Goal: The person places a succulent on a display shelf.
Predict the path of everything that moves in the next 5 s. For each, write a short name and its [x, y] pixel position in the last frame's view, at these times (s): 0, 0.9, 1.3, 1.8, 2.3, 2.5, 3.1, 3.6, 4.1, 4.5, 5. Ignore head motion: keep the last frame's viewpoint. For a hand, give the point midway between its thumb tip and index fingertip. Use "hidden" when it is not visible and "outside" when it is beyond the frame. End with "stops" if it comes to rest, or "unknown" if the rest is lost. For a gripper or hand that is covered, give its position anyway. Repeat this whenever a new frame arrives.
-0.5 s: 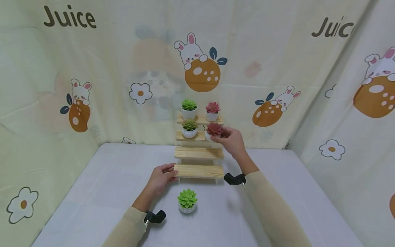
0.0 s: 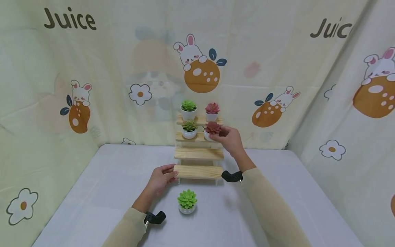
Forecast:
bright green succulent in round white pot: [188, 202] [188, 202] [188, 202] [188, 202] [188, 202] [187, 202] [187, 202] [188, 199] [191, 191] [192, 183] [191, 172]
right hand: [218, 132] [222, 135] [221, 153] [209, 183] [199, 199] [197, 199] [194, 200] [195, 199] [198, 190] [199, 182] [198, 172]

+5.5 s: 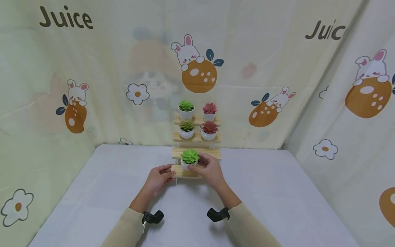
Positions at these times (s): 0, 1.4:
bright green succulent in round white pot: [189, 160] [186, 148]
right hand: [197, 159] [192, 147]

